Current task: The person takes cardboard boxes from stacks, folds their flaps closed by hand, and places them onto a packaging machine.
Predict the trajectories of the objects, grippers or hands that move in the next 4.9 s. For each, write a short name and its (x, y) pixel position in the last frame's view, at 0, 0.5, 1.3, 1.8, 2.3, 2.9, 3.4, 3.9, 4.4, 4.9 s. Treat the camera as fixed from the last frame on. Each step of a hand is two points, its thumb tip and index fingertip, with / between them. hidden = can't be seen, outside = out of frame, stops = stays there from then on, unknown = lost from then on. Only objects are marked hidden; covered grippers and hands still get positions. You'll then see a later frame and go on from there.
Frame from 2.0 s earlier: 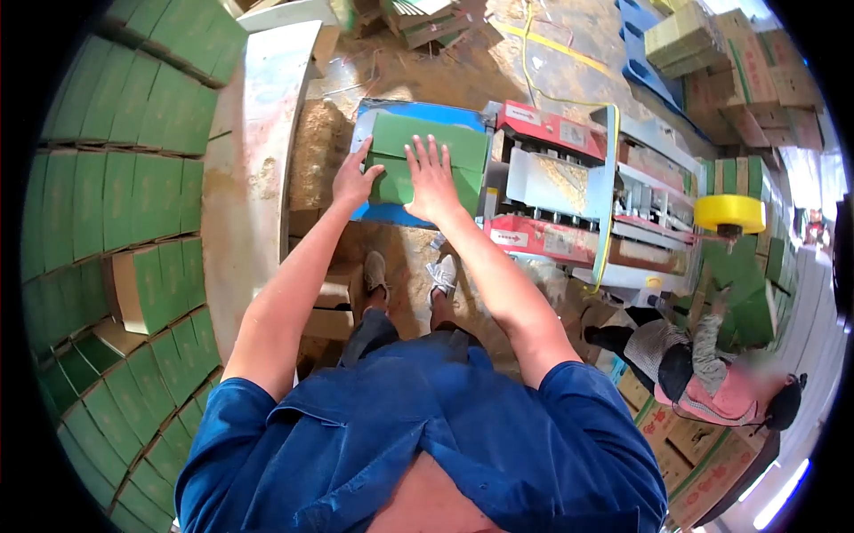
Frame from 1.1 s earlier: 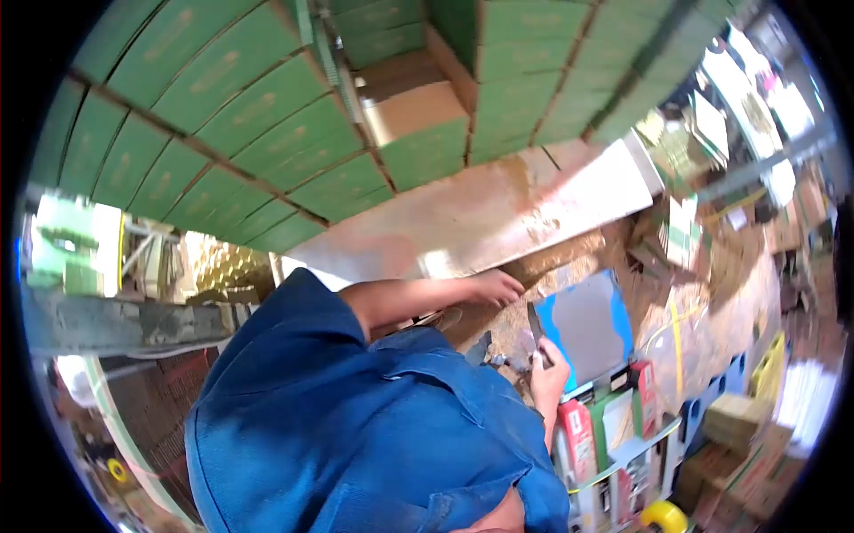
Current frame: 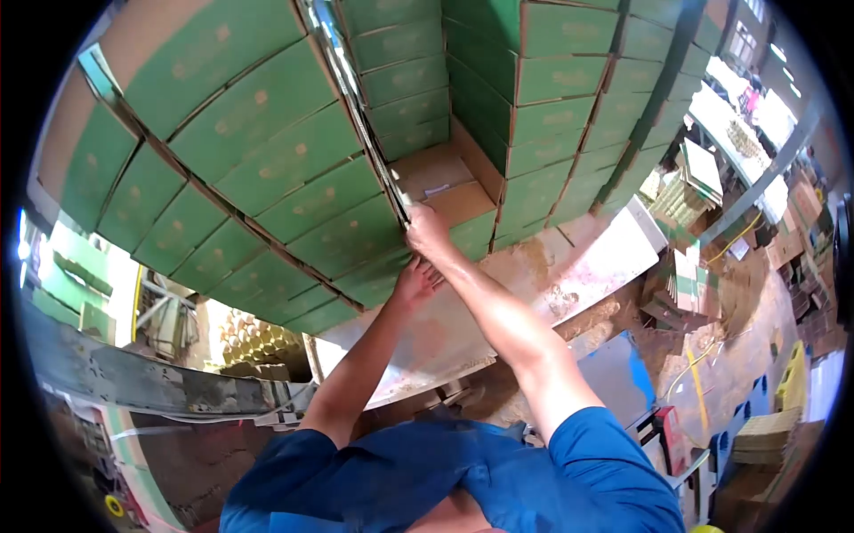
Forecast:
green cardboard box: (444, 200) (542, 306) (627, 394) (635, 394) (657, 434) (650, 460) hidden hidden hidden hidden
green cardboard box: hidden (444, 228) (444, 228) (444, 228) (444, 228) (444, 228) (453, 213) (458, 212) (496, 252) (624, 387)
left hand: (418, 253)/(437, 254) (474, 319)/(488, 330) (604, 378)/(606, 361) (606, 374)/(616, 346) (632, 414)/(642, 401) (570, 419)/(578, 413) (430, 270)/(439, 268) (427, 265)/(440, 266) (440, 288)/(456, 285) (589, 389)/(592, 378)
right hand: (404, 217)/(404, 213) (540, 385)/(536, 363) (608, 435)/(613, 428) (600, 398)/(623, 377) (624, 439)/(634, 426) (546, 450)/(549, 440) (426, 254)/(431, 223) (416, 236)/(414, 219) (469, 314)/(468, 310) (616, 437)/(620, 419)

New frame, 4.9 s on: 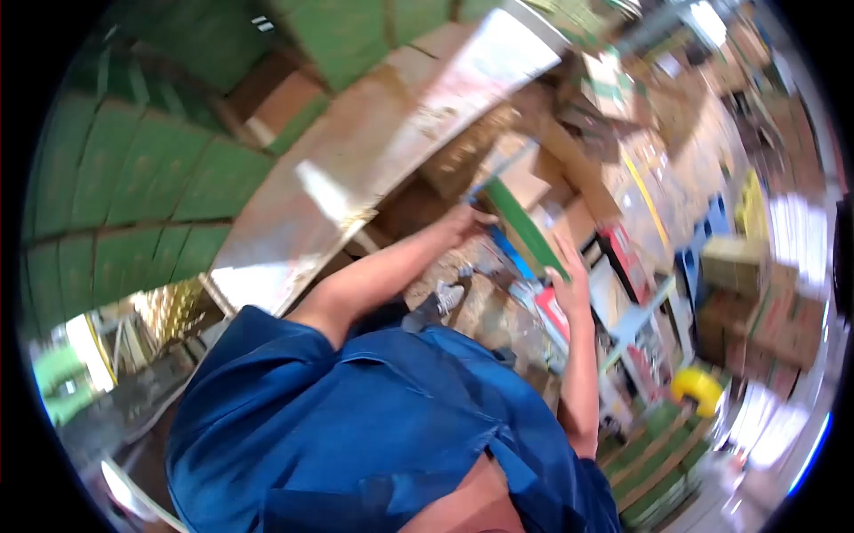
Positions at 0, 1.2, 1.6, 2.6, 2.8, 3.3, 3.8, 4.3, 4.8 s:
green cardboard box: (547, 207) (554, 232) (584, 275) hidden hidden hidden hidden hidden hidden
green cardboard box: (278, 104) (278, 104) (278, 104) (286, 93) (290, 94) (307, 104) (476, 176) (544, 217) (531, 217)
left hand: (496, 217)/(497, 202) (552, 228)/(563, 203) (572, 268)/(586, 253) (284, 157)/(287, 149) (284, 156)/(287, 149) (271, 158)/(280, 154) (411, 210)/(435, 207) (520, 218)/(516, 191) (522, 205)/(528, 169)
right hand: (548, 273)/(546, 249) (555, 259)/(580, 235) (493, 321)/(500, 308) (251, 142)/(244, 122) (259, 137)/(248, 121) (267, 163)/(269, 159) (483, 269)/(467, 246) (549, 273)/(554, 258) (521, 236)/(543, 205)

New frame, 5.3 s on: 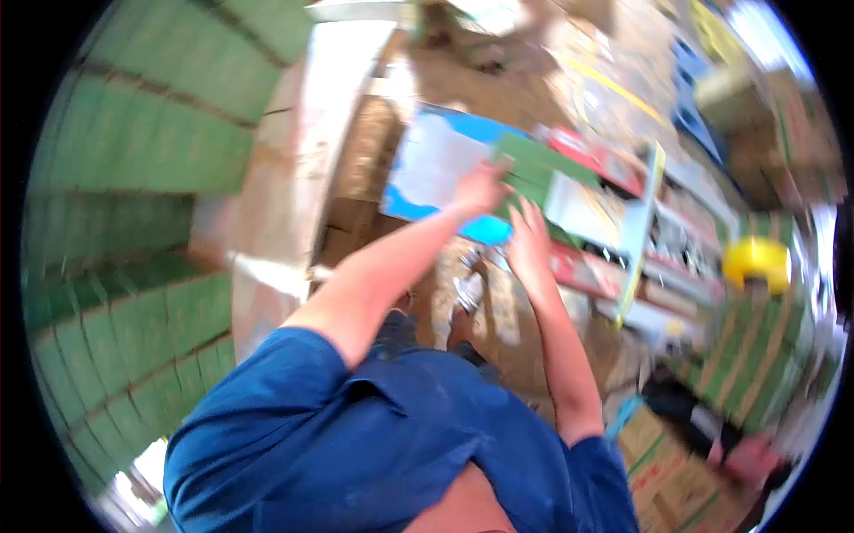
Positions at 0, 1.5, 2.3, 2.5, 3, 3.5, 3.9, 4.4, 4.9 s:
green cardboard box: hidden hidden hidden (52, 279) (438, 165) (462, 170) (458, 165) (505, 170) (569, 203)
left hand: (508, 192)/(509, 164) (83, 391)/(77, 356) unknown

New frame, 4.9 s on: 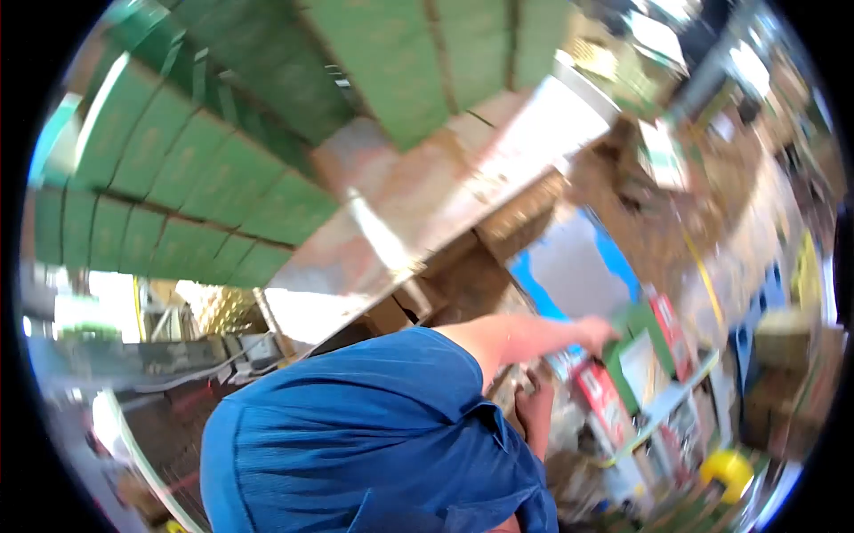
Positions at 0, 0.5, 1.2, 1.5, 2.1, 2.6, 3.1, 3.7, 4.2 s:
stack of green cardboard boxes: (194, 167) (194, 167) (193, 160) (198, 154) (218, 148) (256, 125) (201, 122) (190, 123) (191, 120)
left hand: (595, 359)/(618, 340) (328, 231)/(323, 217) (257, 226)/(226, 230) (258, 230)/(228, 230) (260, 228)/(254, 223) (267, 200)/(278, 187) (250, 257)/(239, 250) (52, 276)/(52, 279) unknown
right hand: (516, 384)/(525, 371) (380, 191)/(369, 161) (112, 132)/(93, 111) (118, 121)/(97, 105) (112, 113)/(104, 126) (93, 143)/(109, 106) (117, 79)/(134, 39) (111, 101)/(132, 65) (115, 96)/(135, 63)

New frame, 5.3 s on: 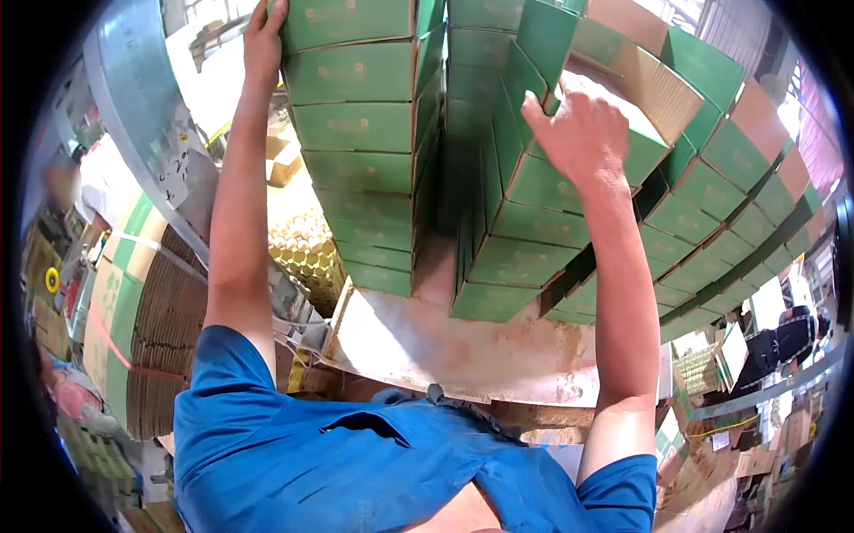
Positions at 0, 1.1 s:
stack of green cardboard boxes: (544, 207) (507, 204)
right hand: (531, 99)/(563, 111) (502, 94)/(546, 59)

